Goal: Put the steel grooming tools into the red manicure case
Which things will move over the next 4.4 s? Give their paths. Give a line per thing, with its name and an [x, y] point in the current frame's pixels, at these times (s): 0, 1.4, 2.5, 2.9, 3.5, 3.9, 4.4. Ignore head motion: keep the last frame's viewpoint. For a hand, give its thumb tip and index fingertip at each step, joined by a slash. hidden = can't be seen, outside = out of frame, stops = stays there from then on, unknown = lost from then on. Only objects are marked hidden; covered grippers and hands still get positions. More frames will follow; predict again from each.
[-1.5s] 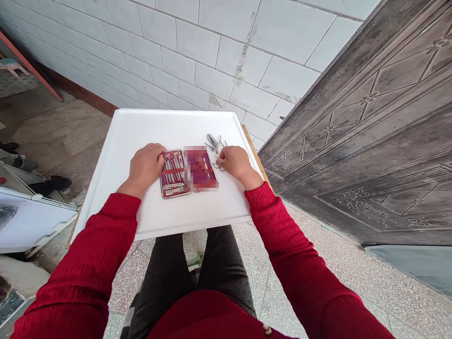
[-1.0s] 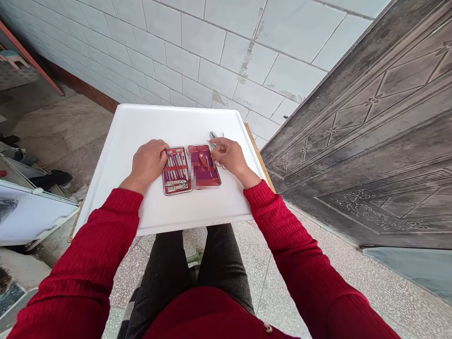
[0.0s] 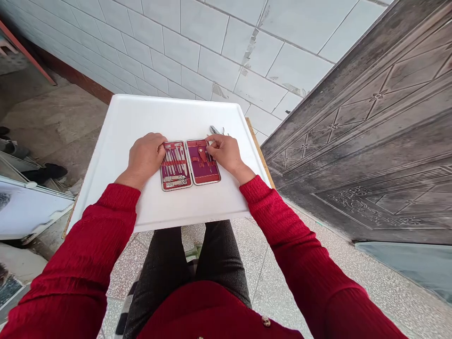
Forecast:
slim steel manicure tool: [209, 153] [210, 162] hidden hidden [213, 165] [213, 165] hidden
thin steel pick: [223, 130] [223, 130] [228, 132] [224, 139] [214, 151] [215, 156] hidden
right hand: [209, 148]/[203, 144] [203, 147]/[202, 148] [230, 141]/[228, 142] [219, 138]/[221, 142] [206, 147]/[211, 148] [208, 151]/[212, 152] [217, 141]/[220, 146]

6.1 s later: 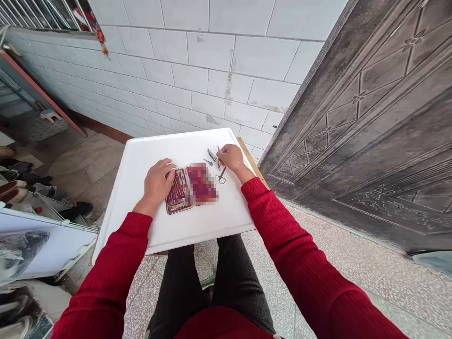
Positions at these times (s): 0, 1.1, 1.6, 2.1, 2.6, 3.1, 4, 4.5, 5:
steel cuticle nipper: [214, 158] [204, 167] [208, 175] stops
left hand: [172, 171]/[178, 170] [199, 174]/[199, 179] [196, 173]/[197, 175] [188, 173]/[191, 173] stops
right hand: [219, 156]/[218, 156] [204, 158]/[199, 150] [203, 160]/[198, 162] [202, 160]/[201, 167] [216, 152]/[213, 154] [216, 156]/[215, 158] [213, 164]/[210, 165] [215, 156]/[215, 157] [212, 161]/[212, 164]

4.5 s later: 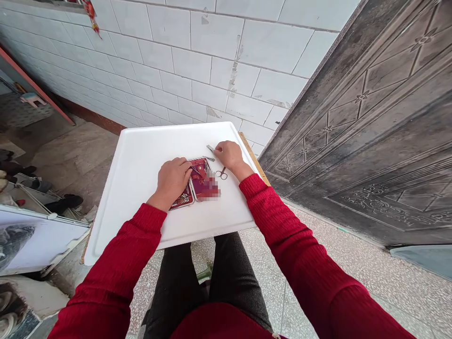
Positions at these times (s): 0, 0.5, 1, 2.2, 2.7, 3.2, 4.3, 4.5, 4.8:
thin steel stick: [210, 159] [209, 159] [209, 161] [195, 168] [191, 170] [188, 170] [187, 171] stops
right hand: [216, 150]/[216, 151] [213, 156]/[212, 159] [213, 158]/[213, 161] [211, 163]/[209, 164] [208, 161]/[205, 162] [205, 162]/[203, 163] [201, 161]/[200, 164] [203, 160]/[199, 164] [199, 164]/[198, 164]

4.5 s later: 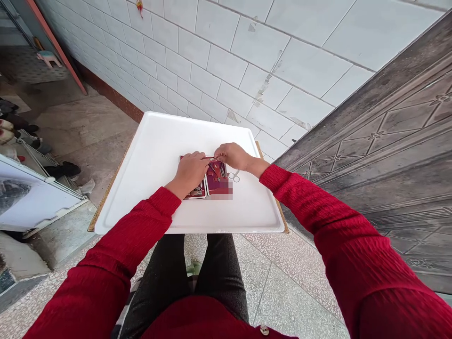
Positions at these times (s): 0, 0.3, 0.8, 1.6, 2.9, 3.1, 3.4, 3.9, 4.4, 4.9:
large steel nail clipper: hidden hidden [229, 151] [229, 152] [208, 179] [207, 178] [205, 174] [211, 178] stops
right hand: [219, 157]/[214, 161] [215, 161]/[214, 161] [232, 149]/[233, 152] [230, 159]/[231, 160] [214, 189]/[216, 188] [213, 185]/[214, 184] [212, 177]/[211, 178] [243, 169]/[243, 173] [238, 180]/[238, 182] [241, 181]/[240, 182]

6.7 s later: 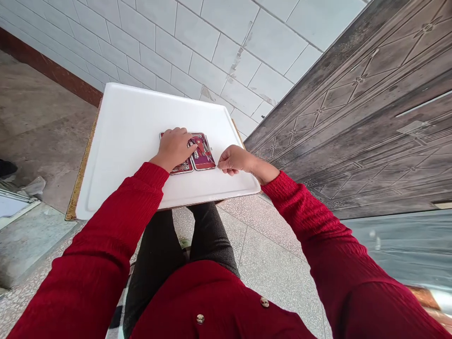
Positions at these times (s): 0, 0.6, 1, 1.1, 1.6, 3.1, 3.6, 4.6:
small steel scissors: [216, 163] [208, 161] [203, 158] [204, 158] [206, 157] hidden hidden hidden
steel nail clipper: hidden hidden hidden hidden hidden [175, 167] [184, 162] [141, 162]
left hand: [195, 145]/[194, 143] [196, 145]/[194, 144] [195, 145]/[192, 143] [195, 145]/[192, 143] [185, 133]/[186, 133] [170, 180]/[170, 172] stops
right hand: [220, 169]/[223, 171] [213, 170]/[215, 174] [205, 165]/[209, 170] [204, 164]/[209, 170] [215, 153]/[215, 156] [180, 168]/[178, 164] [190, 167]/[189, 166] [148, 161]/[148, 158]

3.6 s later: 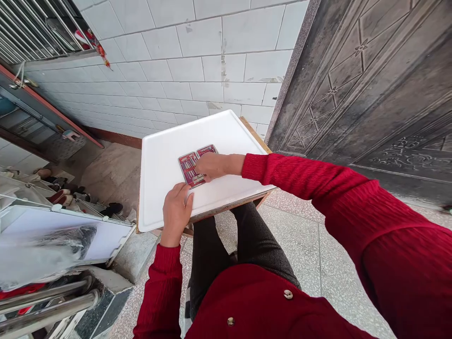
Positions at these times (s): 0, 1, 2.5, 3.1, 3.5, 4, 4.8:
steel nail clipper: [198, 176] [169, 186] stops
left hand: [191, 193]/[192, 187] [191, 194]/[193, 188] [202, 194]/[202, 195] stops
right hand: [206, 178]/[206, 177] [175, 183]/[175, 181] [226, 154]/[225, 157] [201, 168]/[204, 170] [195, 168]/[196, 164] [196, 173]/[197, 172] [194, 168]/[196, 170]

